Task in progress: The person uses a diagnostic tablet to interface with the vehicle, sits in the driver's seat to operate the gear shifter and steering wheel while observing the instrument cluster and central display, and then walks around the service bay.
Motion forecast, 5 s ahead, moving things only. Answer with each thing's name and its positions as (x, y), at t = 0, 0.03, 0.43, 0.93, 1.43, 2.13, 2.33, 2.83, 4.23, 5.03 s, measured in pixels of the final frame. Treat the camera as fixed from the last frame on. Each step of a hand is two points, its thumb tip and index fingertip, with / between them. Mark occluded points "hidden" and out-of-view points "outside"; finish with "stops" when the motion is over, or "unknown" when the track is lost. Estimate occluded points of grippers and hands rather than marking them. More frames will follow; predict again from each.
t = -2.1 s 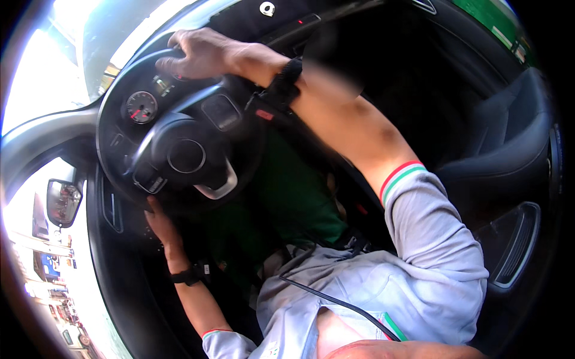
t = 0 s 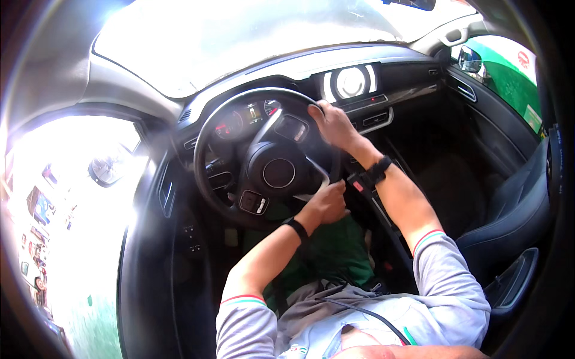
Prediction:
black steering wheel: (277, 169) (278, 171) (281, 183) (279, 176) (287, 179) (267, 190) (253, 194) (213, 191) (176, 213) (151, 226)
left hand: (348, 217)/(334, 209) (349, 223)/(336, 217) (260, 223)/(255, 226) (206, 176)/(196, 173) (212, 187)/(205, 188) (196, 208)/(192, 205) (188, 195)/(178, 188) (168, 235)/(172, 230) (162, 238)/(162, 227) (157, 253)/(166, 247)
right hand: (313, 109)/(318, 112) (318, 113)/(323, 115) (345, 146)/(347, 150) (340, 129)/(342, 133) (348, 127)/(347, 129) (301, 134)/(318, 128) (251, 127)/(265, 112) (170, 220)/(169, 213) (127, 186)/(137, 174) (142, 260)/(139, 258)

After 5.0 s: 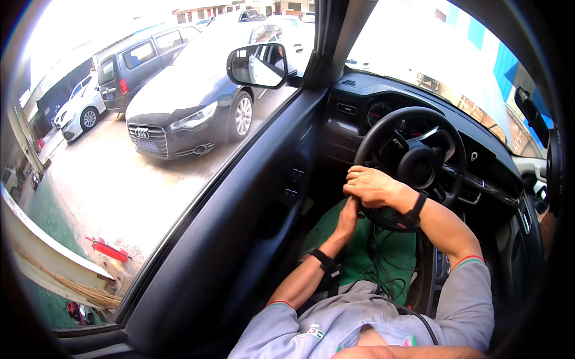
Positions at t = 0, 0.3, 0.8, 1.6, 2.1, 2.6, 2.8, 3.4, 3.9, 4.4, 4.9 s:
black steering wheel: (419, 171) (415, 159) (423, 148) (430, 148) (435, 147) (445, 152) (442, 151) (444, 150) (442, 151) (425, 152) (421, 151)
left hand: (353, 196)/(363, 195) (365, 193)/(373, 194) (381, 168)/(382, 161) (391, 141)/(393, 145) (403, 139)/(402, 146) (419, 143)/(416, 144) (417, 142)/(414, 143) (425, 141)/(422, 146) (417, 141)/(416, 144) (390, 144)/(386, 142) (384, 143)/(379, 141)
right hand: (357, 195)/(351, 190) (435, 96)/(438, 108) (372, 137)/(379, 137) (461, 114)/(462, 114) (469, 125)/(469, 125) (481, 134)/(480, 135) (477, 134)/(476, 135) (477, 134)/(476, 135) (476, 136)/(475, 136) (464, 135)/(465, 135) (459, 133)/(461, 132)

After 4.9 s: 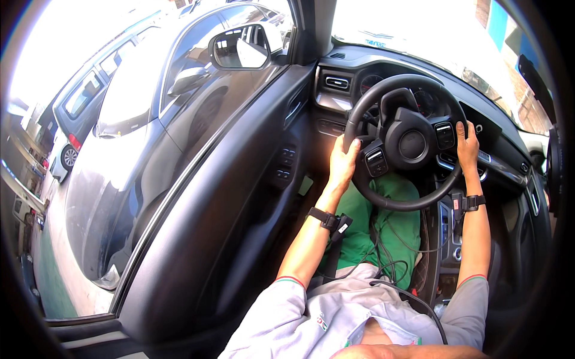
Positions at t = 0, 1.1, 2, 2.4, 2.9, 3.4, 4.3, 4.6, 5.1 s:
black steering wheel: (411, 144) (437, 144) (457, 154) (460, 156) (443, 148) (368, 119) stops
gear shifter lever: hidden hidden (470, 217) (470, 217) (470, 217) (470, 217) (470, 217) (470, 217) (453, 203)
left hand: (358, 140)/(355, 136) (413, 137)/(404, 131) (437, 177)/(432, 177) (443, 165)/(438, 168) (418, 172)/(412, 174) (309, 175)/(310, 177) (314, 176)/(314, 176) stops
right hand: (459, 123)/(462, 120) (487, 134)/(485, 133) (502, 170)/(499, 170) (503, 162)/(503, 162) (485, 160)/(484, 161) (473, 186)/(470, 179) (440, 218)/(437, 209) (461, 189)/(464, 186) (449, 196)/(461, 196)

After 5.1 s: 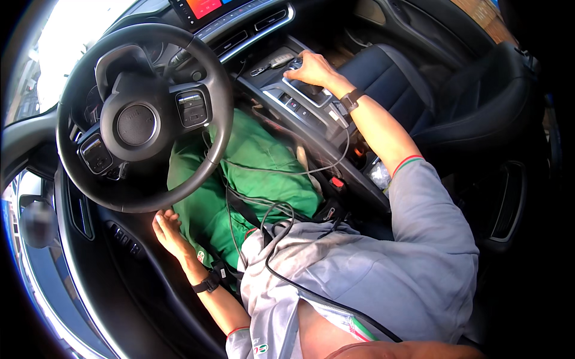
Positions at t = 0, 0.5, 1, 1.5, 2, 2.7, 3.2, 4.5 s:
left hand: (158, 216)/(163, 210) (162, 209)/(167, 204) (161, 210)/(166, 203) (158, 213)/(162, 207) (157, 214)/(163, 209) (149, 223)/(153, 217) (135, 225)/(138, 216) (153, 195)/(156, 190)
right hand: (287, 74)/(304, 57) (302, 80)/(298, 57) (303, 79)/(300, 58) (300, 72)/(297, 41) (232, 72)/(226, 61) (200, 108)/(188, 86) (178, 125)/(158, 106) (369, 65)/(366, 58)

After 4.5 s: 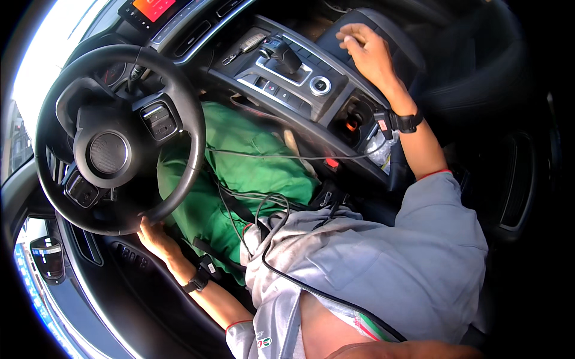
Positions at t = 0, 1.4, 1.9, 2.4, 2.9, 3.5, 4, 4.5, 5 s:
black steering wheel: (111, 151) (99, 160) (99, 160) (99, 160) (99, 160) (99, 160) (99, 160) (99, 160) hidden
white car door with black inner panel: (130, 292) (130, 292) (116, 276) (143, 302) (174, 318) (174, 329) (175, 326) (159, 318) (157, 324)
left hand: (141, 219)/(144, 211) (100, 228)/(82, 232) (85, 221)/(77, 226) (150, 282)/(126, 277) (179, 304)/(164, 304) (166, 314)/(160, 316) (164, 318)/(161, 320) (162, 319)/(160, 321) (157, 318)/(154, 318)
right hand: (348, 38)/(344, 30) (218, 218)/(205, 219) (206, 229)/(194, 227) (141, 275)/(134, 278) (120, 294)/(117, 298) (130, 305)/(129, 308) (128, 351)/(125, 350) outside (164, 355)/(164, 357)

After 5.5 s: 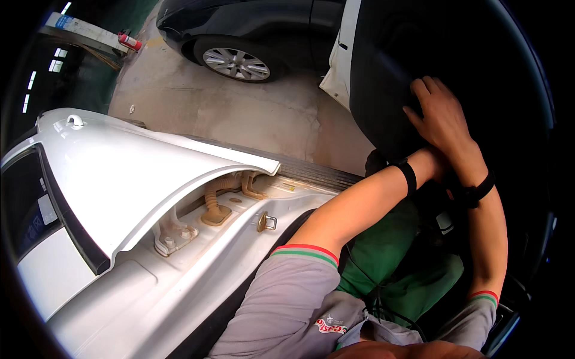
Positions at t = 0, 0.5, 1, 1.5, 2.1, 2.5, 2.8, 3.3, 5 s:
white car door with black inner panel: (436, 94) (439, 77) (447, 78) (438, 67) (441, 55) (451, 68) (451, 68) (451, 68) hidden
left hand: (455, 175)/(461, 162) (445, 196)/(450, 189) (440, 177)/(441, 171) (349, 146)/(357, 142) (237, 104)/(243, 96) (241, 102)/(239, 92) (233, 109)/(231, 102) (232, 122)/(231, 118) (173, 53)/(177, 52)
right hand: (413, 106)/(417, 88) (397, 81)/(402, 68) (391, 69)/(399, 66) (303, 36)/(307, 31) (315, 40)/(321, 39) (309, 51)/(311, 46) (304, 57)/(307, 55) (262, 58)/(264, 55) (358, 112)/(371, 116)

